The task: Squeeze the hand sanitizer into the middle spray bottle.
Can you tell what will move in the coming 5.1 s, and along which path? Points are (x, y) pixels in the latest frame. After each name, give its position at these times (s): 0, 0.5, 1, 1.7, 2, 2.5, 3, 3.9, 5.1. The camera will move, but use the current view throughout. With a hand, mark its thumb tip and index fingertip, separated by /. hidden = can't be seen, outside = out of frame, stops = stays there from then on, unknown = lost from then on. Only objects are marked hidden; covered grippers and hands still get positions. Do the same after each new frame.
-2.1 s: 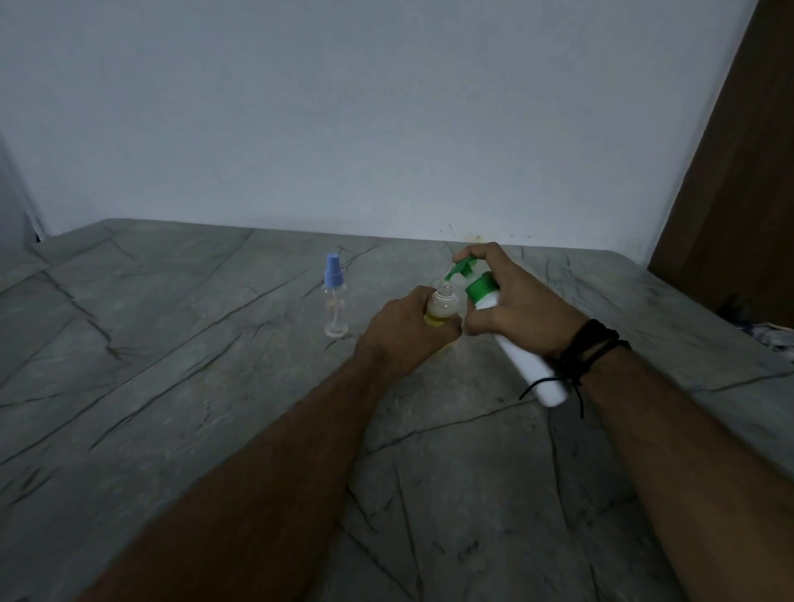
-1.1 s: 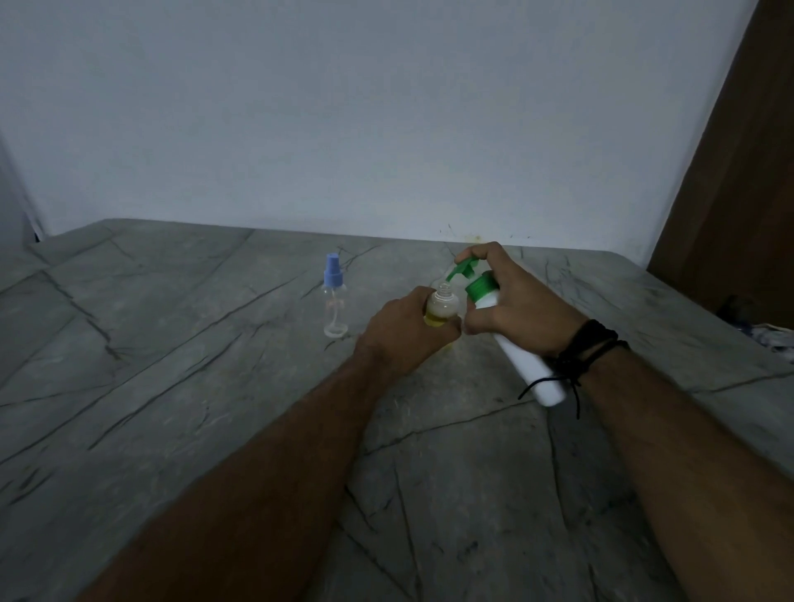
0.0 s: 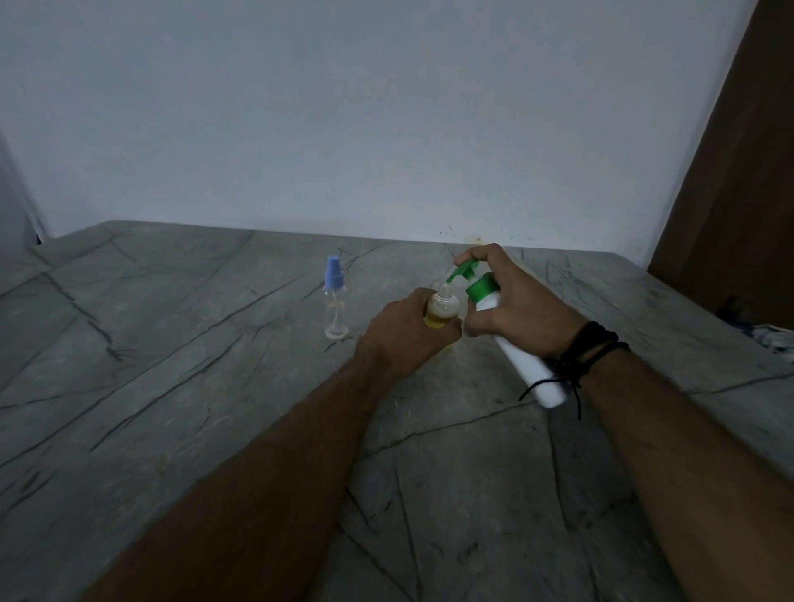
white sanitizer bottle with green pump: (510, 335) (510, 335) (510, 335) (511, 336) (512, 335) (510, 334) (511, 334) (523, 311) (520, 287)
left hand: (463, 323)/(442, 296) (462, 323)/(441, 295) (461, 322)/(441, 295) (461, 323)/(441, 296) (462, 323)/(441, 297) (461, 323)/(441, 296) (460, 323)/(440, 296) (452, 294)/(425, 271) (426, 326)/(418, 308)
right hand: (464, 328)/(457, 265) (465, 327)/(456, 264) (466, 326)/(460, 268) (467, 326)/(459, 269) (468, 326)/(458, 269) (466, 327)/(458, 266) (467, 325)/(459, 269) (475, 284)/(503, 256) (515, 253)/(572, 220)

